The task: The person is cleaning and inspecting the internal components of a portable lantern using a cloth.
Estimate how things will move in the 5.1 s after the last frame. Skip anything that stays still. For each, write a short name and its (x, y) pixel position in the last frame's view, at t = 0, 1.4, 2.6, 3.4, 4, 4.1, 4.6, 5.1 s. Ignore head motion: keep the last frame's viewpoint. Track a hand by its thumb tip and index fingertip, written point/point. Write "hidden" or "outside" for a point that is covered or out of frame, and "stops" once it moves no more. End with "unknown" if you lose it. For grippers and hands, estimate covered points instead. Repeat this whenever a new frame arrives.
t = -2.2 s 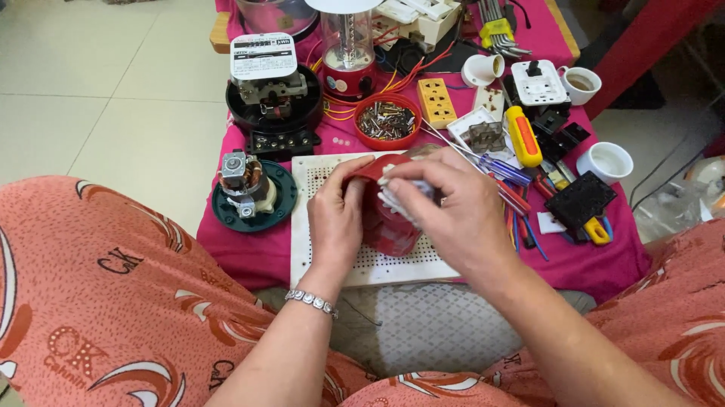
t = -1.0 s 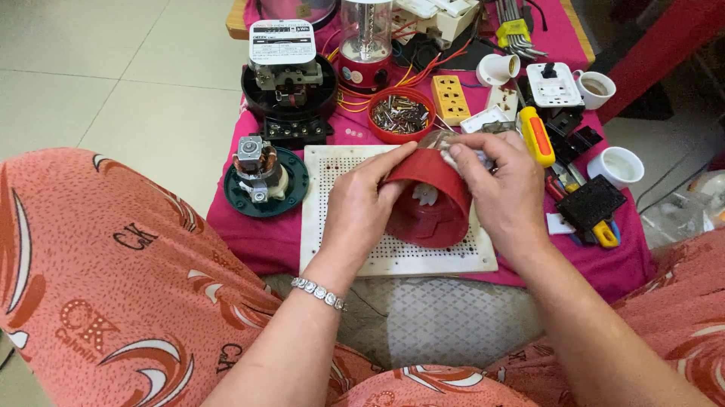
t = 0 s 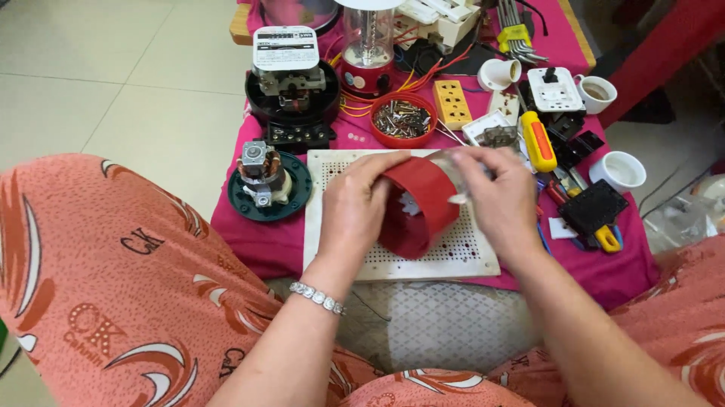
clear jar with red base: (421, 197) (437, 195) (412, 155) (408, 163) (415, 168) (412, 167) (417, 175) (405, 176)
small white cloth: (459, 187) (474, 167) (481, 134) (474, 136) (464, 159) (459, 155) (446, 140) hidden
left hand: (382, 175)/(413, 155) (405, 189)/(410, 161) (392, 181)/(391, 149) (354, 129)/(408, 146) (446, 174)/(401, 139) (442, 178)/(388, 136) (441, 204)/(394, 136) (437, 203)/(390, 139)
right hand: (459, 159)/(457, 154) (471, 134)/(467, 130) (482, 134)/(486, 119) (479, 133)/(485, 116) (464, 153)/(465, 141) (460, 155)/(462, 141) (460, 130)/(443, 117) (414, 127)/(404, 109)

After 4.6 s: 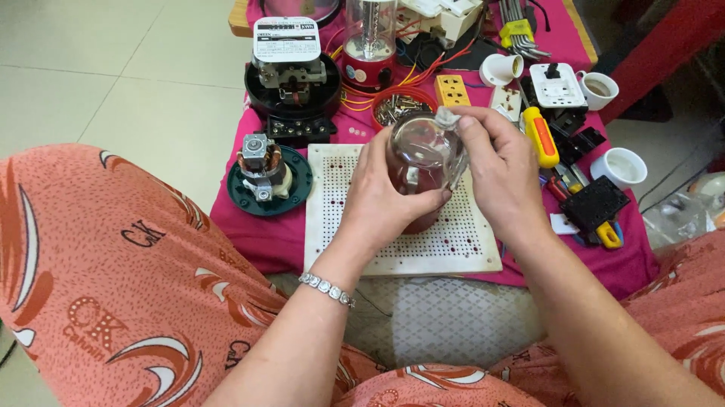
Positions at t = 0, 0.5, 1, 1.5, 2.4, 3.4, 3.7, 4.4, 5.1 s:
clear jar with red base: (421, 170) (409, 171) (405, 175) (419, 228) (424, 167) (405, 158) (394, 154) (409, 144) (421, 151)
small white cloth: (452, 133) hidden hidden hidden hidden (447, 138) (407, 124) (416, 144) (433, 141)
left hand: (445, 198)/(398, 130) (441, 198)/(394, 133) (441, 198)/(392, 133) (429, 183)/(406, 147) (451, 200)/(395, 131) (447, 147)/(365, 106) (398, 120)/(353, 121) (382, 128)/(361, 159) (375, 149)/(419, 186)
right hand: (467, 124)/(449, 110) (420, 120)/(409, 102) (414, 114)/(408, 65) (369, 142)/(373, 122) (454, 98)/(434, 121) (441, 154)/(451, 124) (400, 148)/(403, 103) (427, 160)/(423, 136) (438, 155)/(431, 134)

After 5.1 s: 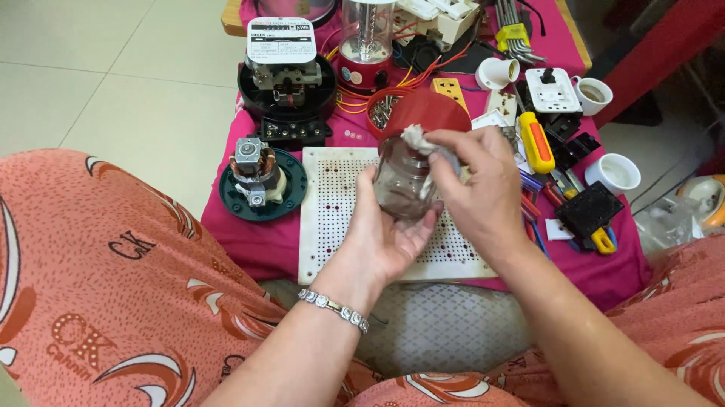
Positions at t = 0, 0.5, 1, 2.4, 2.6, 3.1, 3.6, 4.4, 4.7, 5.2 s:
clear jar with red base: (416, 155) (420, 157) (428, 156) (426, 159) (424, 178) (424, 177) (425, 179) (404, 166) (410, 168) (408, 171)
small white cloth: (428, 146) (420, 138) (449, 139) (469, 138) (464, 162) (460, 176) (456, 190) hidden hidden hidden
left hand: (370, 153)/(414, 190) (405, 149)/(393, 164) (386, 144)/(407, 172) (375, 141)/(425, 195) (403, 130)/(381, 148) (455, 199)/(414, 119) (464, 197)/(405, 129) (430, 163)/(384, 109) (451, 168)/(383, 121) (421, 160)/(378, 114)
right hand: (433, 160)/(426, 139) (427, 146)/(420, 131) (459, 152)/(455, 140) (476, 116)/(474, 118) (456, 137)/(452, 139) (430, 148)/(425, 148) (460, 182)/(447, 182) (430, 151)/(417, 143) (443, 176)/(439, 172) (417, 142)/(412, 137)

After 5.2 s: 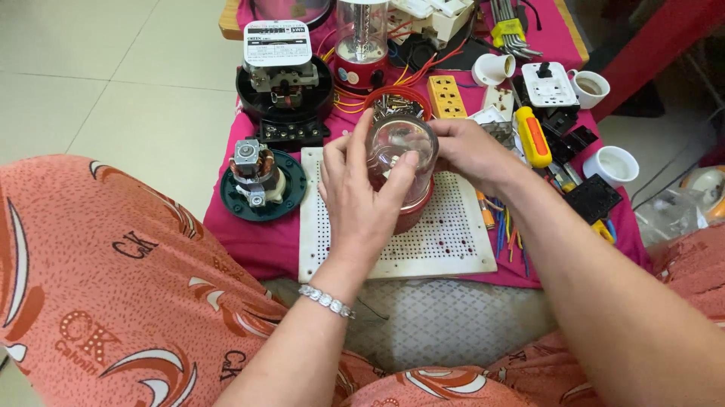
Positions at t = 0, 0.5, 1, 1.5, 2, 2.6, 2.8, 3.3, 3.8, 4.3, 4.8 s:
left hand: (415, 158)/(371, 113) (431, 165)/(371, 118) (422, 163)/(381, 111) (423, 161)/(383, 111) (433, 167)/(384, 110) (438, 167)/(375, 115) (450, 175)/(379, 118) (431, 165)/(369, 112) (447, 168)/(370, 121) (430, 168)/(369, 123) (430, 169)/(372, 123)
right hand: (412, 141)/(408, 136) (434, 181)/(434, 167) (412, 140)/(409, 132) (434, 190)/(439, 168) (419, 140)/(413, 133) (435, 205)/(443, 189) (445, 173)/(444, 161) (433, 153)/(423, 149) (441, 174)/(438, 160) (439, 150)/(425, 144) (440, 170)/(436, 159)

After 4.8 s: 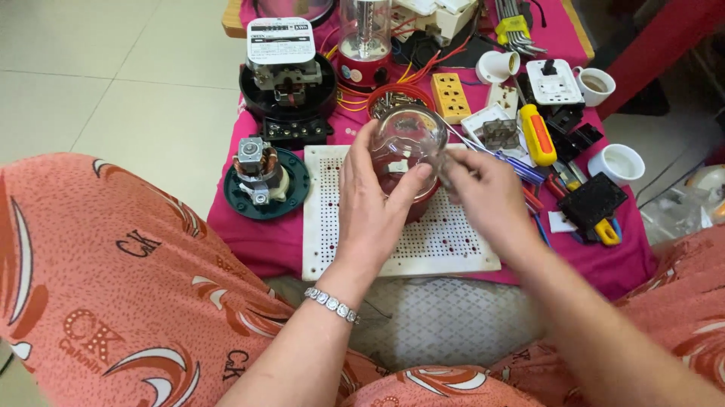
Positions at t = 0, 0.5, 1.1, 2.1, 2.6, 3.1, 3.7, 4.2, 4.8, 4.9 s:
left hand: (431, 168)/(374, 122) (440, 175)/(374, 118) (421, 162)/(365, 129) (422, 156)/(366, 110) (441, 166)/(375, 122) (426, 159)/(372, 114) (441, 167)/(374, 116) (429, 168)/(383, 117) (433, 173)/(372, 112) (431, 176)/(372, 112)
right hand: (443, 169)/(438, 157) (447, 153)/(438, 146) (434, 142)/(429, 137) (416, 126)/(412, 131) (444, 169)/(442, 169) (426, 130)/(418, 127) (444, 186)/(443, 173) (427, 135)/(418, 137) (443, 173)/(446, 160) (448, 169)/(452, 154)

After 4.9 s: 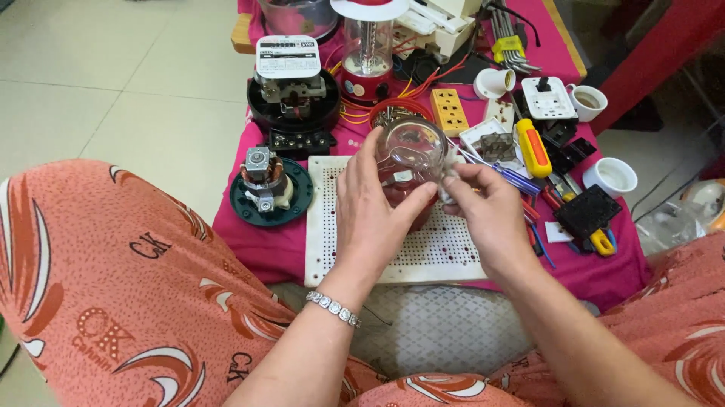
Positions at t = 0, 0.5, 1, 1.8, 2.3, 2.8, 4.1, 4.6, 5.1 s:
clear jar with red base: (409, 171) (407, 172) (406, 172) (420, 196) (421, 196) (409, 178) (417, 177) stops
small white cloth: (450, 184) (437, 153) (444, 137) (448, 130) (425, 133) (532, 143) (648, 153) (653, 150) (654, 150)
left hand: (433, 188)/(376, 126) (429, 197)/(382, 126) (437, 188)/(392, 117) (450, 178)/(395, 131) (444, 177)/(380, 135) (440, 187)/(378, 113) (442, 199)/(394, 117) stops
right hand: (448, 181)/(452, 167) (429, 178)/(438, 149) (437, 151)/(445, 130) (451, 132)/(455, 120) (430, 133)/(435, 122) (543, 126)/(546, 120) (645, 157)/(649, 146) (643, 165)/(648, 154) (646, 162)/(645, 148)

